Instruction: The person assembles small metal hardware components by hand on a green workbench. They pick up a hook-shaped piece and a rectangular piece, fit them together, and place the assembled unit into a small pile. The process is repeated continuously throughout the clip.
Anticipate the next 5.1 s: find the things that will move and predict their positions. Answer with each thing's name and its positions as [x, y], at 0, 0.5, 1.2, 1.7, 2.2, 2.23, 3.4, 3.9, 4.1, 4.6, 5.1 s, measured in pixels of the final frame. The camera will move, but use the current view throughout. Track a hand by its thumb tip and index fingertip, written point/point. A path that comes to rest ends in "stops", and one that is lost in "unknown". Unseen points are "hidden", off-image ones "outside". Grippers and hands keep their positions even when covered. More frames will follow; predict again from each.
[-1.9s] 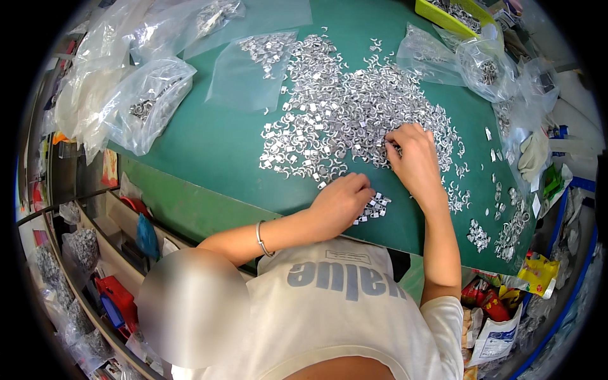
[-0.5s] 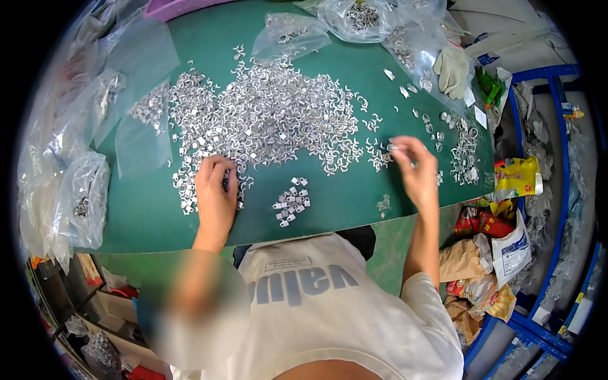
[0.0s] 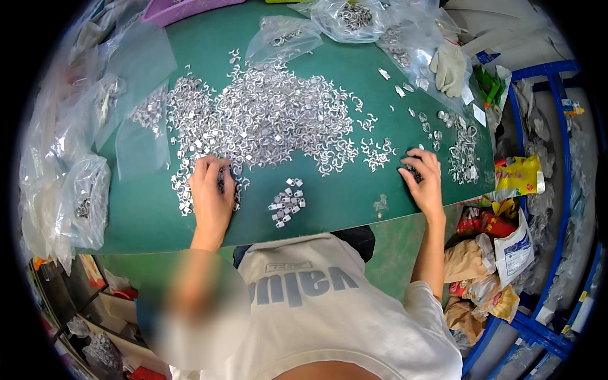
padlock-shaped metal piece: hidden hidden hidden hidden hidden hidden hidden hidden [290, 134] [296, 182] hidden
left hand: [224, 173]/[225, 162] [248, 190]/[253, 181] [307, 216]/[312, 195] [273, 199]/[272, 179] [218, 185]/[211, 170] [223, 184]/[215, 170] [285, 203]/[284, 192] [241, 161]/[238, 152] [236, 161]/[235, 153] [234, 162]/[232, 153] [260, 158]/[262, 142]
right hand: [404, 171]/[406, 162] [405, 161]/[409, 148] [357, 121]/[370, 101] [320, 147]/[319, 129] [255, 162]/[242, 146] [259, 159]/[247, 144] [302, 185]/[299, 181] [274, 137]/[273, 132] [294, 137]/[292, 129] [304, 185]/[302, 180] [283, 147]/[283, 141]

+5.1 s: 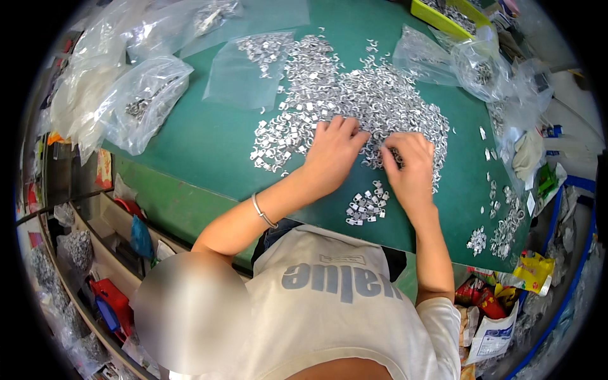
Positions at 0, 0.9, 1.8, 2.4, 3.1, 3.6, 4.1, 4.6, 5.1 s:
bunch of padlock-shaped metal pieces: [367, 205] [367, 205] [367, 205] [367, 205] [365, 205] [345, 216] [324, 233] [281, 233] [252, 123]
left hand: [353, 150]/[363, 136] [343, 136]/[352, 128] [366, 126]/[366, 121] [361, 147]/[375, 147] [338, 221]/[357, 207] [328, 202]/[359, 234] [338, 205]/[359, 217] [293, 208]/[302, 220] [248, 101]/[259, 92]
right hand: [383, 152]/[387, 146] [407, 142]/[406, 137] [422, 149]/[422, 143] [419, 136]/[419, 137] [374, 205]/[370, 181] [343, 233]/[341, 205] [335, 258]/[322, 246] [320, 160]/[316, 141] [272, 84]/[273, 82]

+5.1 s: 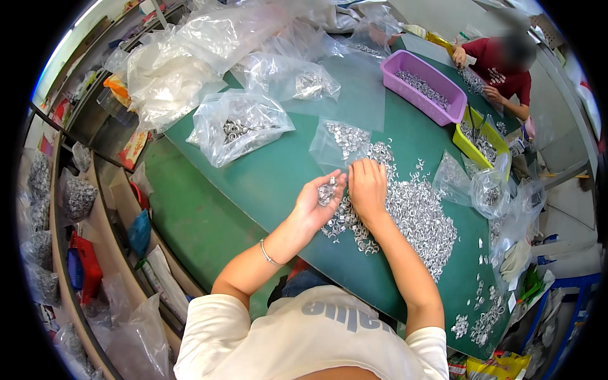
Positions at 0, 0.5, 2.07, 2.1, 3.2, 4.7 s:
bunch of padlock-shaped metal pieces: [327, 193] [331, 176] hidden hidden hidden hidden
left hand: [328, 175]/[336, 171] [327, 161]/[333, 157] [368, 233]/[372, 227] [370, 238]/[374, 232] [371, 251]/[381, 243] [375, 235]/[383, 229]
right hand: [351, 170]/[352, 170] [359, 173]/[362, 172] [401, 222]/[401, 221] [406, 225]/[406, 224] [386, 284]/[390, 282] [390, 268]/[392, 259]

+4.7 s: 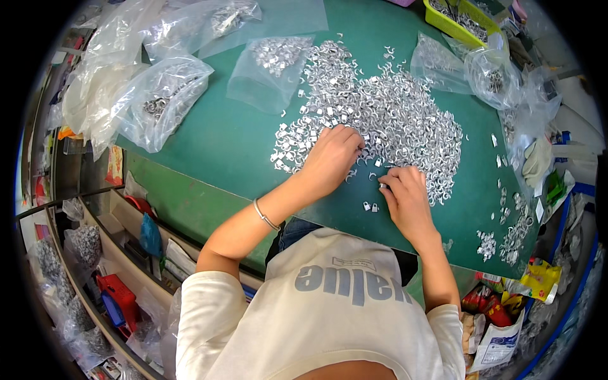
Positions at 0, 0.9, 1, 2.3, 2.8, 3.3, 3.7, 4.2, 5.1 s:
padlock-shaped metal piece: [383, 185] [381, 201] [381, 201] [381, 201] [381, 201] [381, 201] [381, 201] hidden hidden
small silver metal piece: hidden [474, 214] [486, 227] [485, 228] hidden hidden hidden hidden hidden
padlock-shaped metal piece: hidden hidden hidden hidden hidden [409, 130] [407, 163] [383, 202] hidden
left hand: [355, 154]/[362, 144] [364, 191]/[369, 178] [329, 166]/[330, 152] [399, 141]/[412, 120] [364, 153]/[377, 139] [364, 131]/[377, 119] [364, 114]/[364, 111] [351, 109]/[356, 107] [366, 132]/[373, 120]
right hand: [386, 191]/[385, 179] [476, 216]/[477, 213] [486, 229]/[488, 227] [486, 229]/[491, 229] [396, 153]/[405, 127] [410, 138]/[414, 128] [406, 166]/[409, 162] [405, 150]/[409, 148] [414, 170]/[417, 168]

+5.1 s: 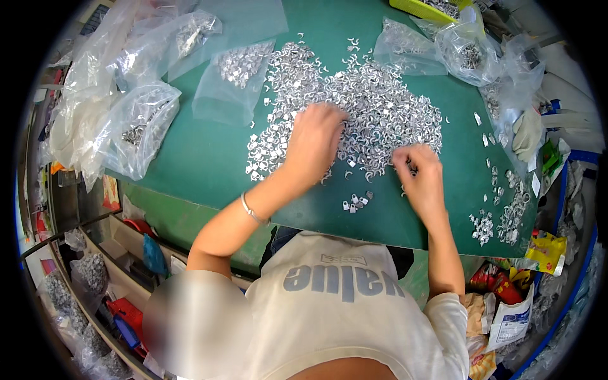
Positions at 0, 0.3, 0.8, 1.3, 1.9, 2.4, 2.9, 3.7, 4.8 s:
small silver metal piece: hidden [347, 107] [378, 139] [473, 209] hidden hidden hidden hidden hidden
left hand: [340, 130]/[345, 117] [346, 113]/[346, 101] [370, 147]/[381, 130] [371, 151]/[382, 128] [354, 151]/[361, 144] [374, 117]/[374, 107] [388, 120]/[388, 110] [388, 107]/[394, 100] [374, 108]/[377, 102]
right hand: [394, 162]/[397, 160] [389, 110]/[395, 101] [378, 147]/[372, 134] [473, 216]/[475, 210] [404, 128]/[406, 123] [376, 188]/[380, 185] [406, 109]/[407, 102] [477, 221]/[482, 215] [408, 106]/[411, 106]

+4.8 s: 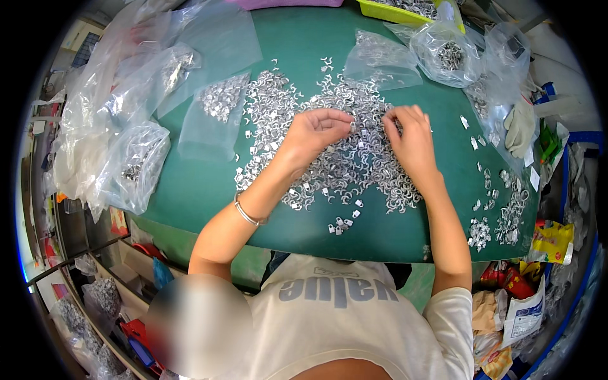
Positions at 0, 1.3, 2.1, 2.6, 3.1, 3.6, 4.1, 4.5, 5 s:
small silver metal piece: hidden hidden hidden hidden hidden [327, 144] [337, 182] [401, 197] [461, 209]
left hand: [348, 130]/[351, 123] [347, 115]/[349, 109] [334, 134]/[335, 127] [344, 219]/[350, 210] [332, 146]/[338, 137] [327, 145]/[329, 136] [333, 186]/[336, 177] [361, 199]/[369, 182] [367, 173]/[380, 158]
right hand: [385, 120]/[388, 120] [353, 208]/[355, 203] [370, 159]/[373, 158] [363, 151]/[361, 141] [372, 162]/[370, 153] [358, 180]/[360, 171] [351, 179]/[350, 170] [404, 200]/[405, 195] [460, 210]/[466, 210]

